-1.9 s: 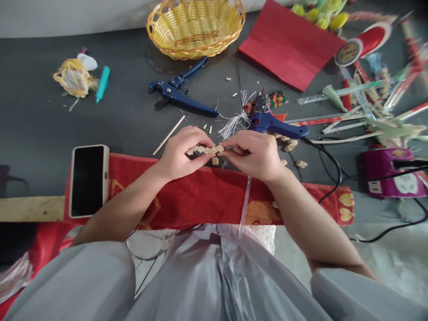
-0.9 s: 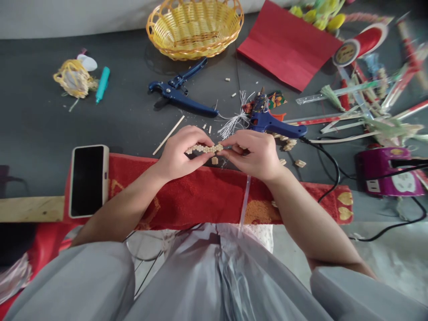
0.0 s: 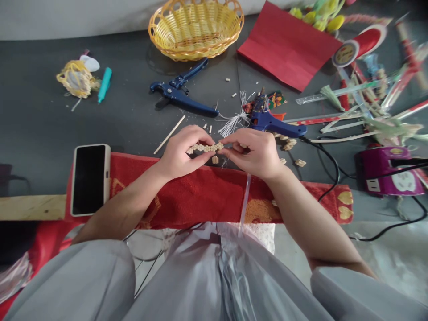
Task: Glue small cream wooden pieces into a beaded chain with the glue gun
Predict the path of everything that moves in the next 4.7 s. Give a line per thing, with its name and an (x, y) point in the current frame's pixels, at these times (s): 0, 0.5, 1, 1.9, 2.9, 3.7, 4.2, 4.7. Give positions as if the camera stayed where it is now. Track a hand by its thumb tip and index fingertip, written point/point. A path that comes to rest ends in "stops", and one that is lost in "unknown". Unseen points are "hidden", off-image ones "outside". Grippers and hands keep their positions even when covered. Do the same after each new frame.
chain of glued cream wooden pieces: (204, 148) (204, 143) (203, 142) (206, 149) (205, 142) (205, 142) (202, 140) (200, 139)
small cream wooden piece: (220, 146) (222, 141) (229, 143) (244, 147) (247, 139) (221, 162) stops
left hand: (215, 150)/(211, 147) (214, 147)/(211, 142) (215, 147)/(208, 139) (216, 151)/(212, 148) (216, 145)/(212, 140) (216, 146)/(210, 140) (214, 144)/(208, 138) (212, 141)/(207, 136)
right hand: (218, 149)/(219, 146) (221, 145)/(222, 142) (222, 144)/(220, 141) (223, 148)/(219, 151) (233, 143)/(231, 146) (228, 146)/(226, 151) (267, 129)/(269, 117) (265, 126)/(268, 115)

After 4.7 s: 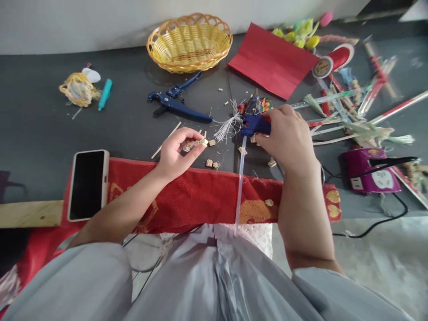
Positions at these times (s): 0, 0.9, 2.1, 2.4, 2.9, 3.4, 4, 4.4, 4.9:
chain of glued cream wooden pieces: (195, 144) (193, 143) (184, 136) (184, 136) (184, 136) (182, 135) (183, 135) (185, 137) (185, 133)
blue hot glue gun: (257, 124) (275, 93) (241, 121) (241, 122) (241, 122) (241, 122) (240, 122) (239, 121) (273, 105)
left hand: (206, 146)/(202, 141) (203, 145)/(200, 140) (193, 140)/(189, 133) (193, 140)/(190, 133) (194, 142)/(190, 134) (191, 139)/(188, 132) (191, 138)/(190, 133) (193, 140)/(191, 133) (192, 136)/(189, 130)
right hand: (256, 132)/(258, 121) (258, 109)/(261, 115) (256, 131)/(241, 154) (256, 130)/(242, 154) (256, 132)/(243, 155) (256, 129)/(245, 154) (255, 130)/(245, 153) (254, 130)/(245, 153) (265, 120)/(271, 117)

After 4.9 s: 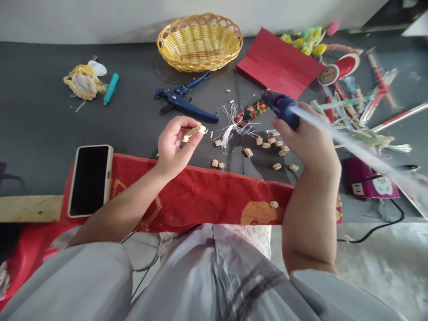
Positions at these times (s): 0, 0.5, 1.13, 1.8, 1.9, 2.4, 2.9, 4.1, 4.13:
chain of glued cream wooden pieces: (195, 131) (197, 133) (200, 136) (200, 136) (200, 136) (202, 139) (202, 140) (206, 146) (206, 146)
blue hot glue gun: (284, 108) (277, 116) (269, 127) stops
small cream wooden piece: (221, 165) (221, 165) (221, 165) (227, 160) (232, 157) (242, 142) (236, 143) (222, 142) (222, 142)
left hand: (202, 135)/(200, 128) (205, 137)/(202, 129) (208, 138)/(205, 133) (209, 138)/(205, 133) (209, 138)/(204, 133) (211, 142)/(206, 137) (212, 143)/(207, 138) (216, 150)/(212, 145) (216, 150)/(212, 145)

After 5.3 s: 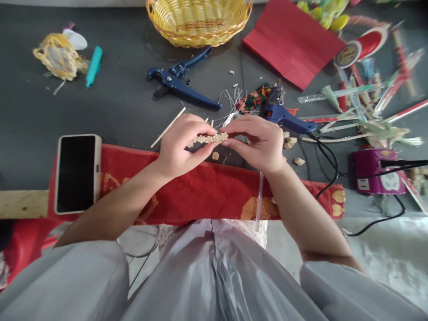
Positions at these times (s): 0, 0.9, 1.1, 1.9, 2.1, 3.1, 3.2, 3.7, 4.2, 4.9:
left hand: (215, 142)/(215, 137) (217, 146)/(217, 140) (217, 145)/(216, 142) (224, 139)/(213, 134) (222, 141)/(214, 137) (220, 146)/(216, 134) (219, 143)/(214, 135) (214, 139)/(212, 134) stops

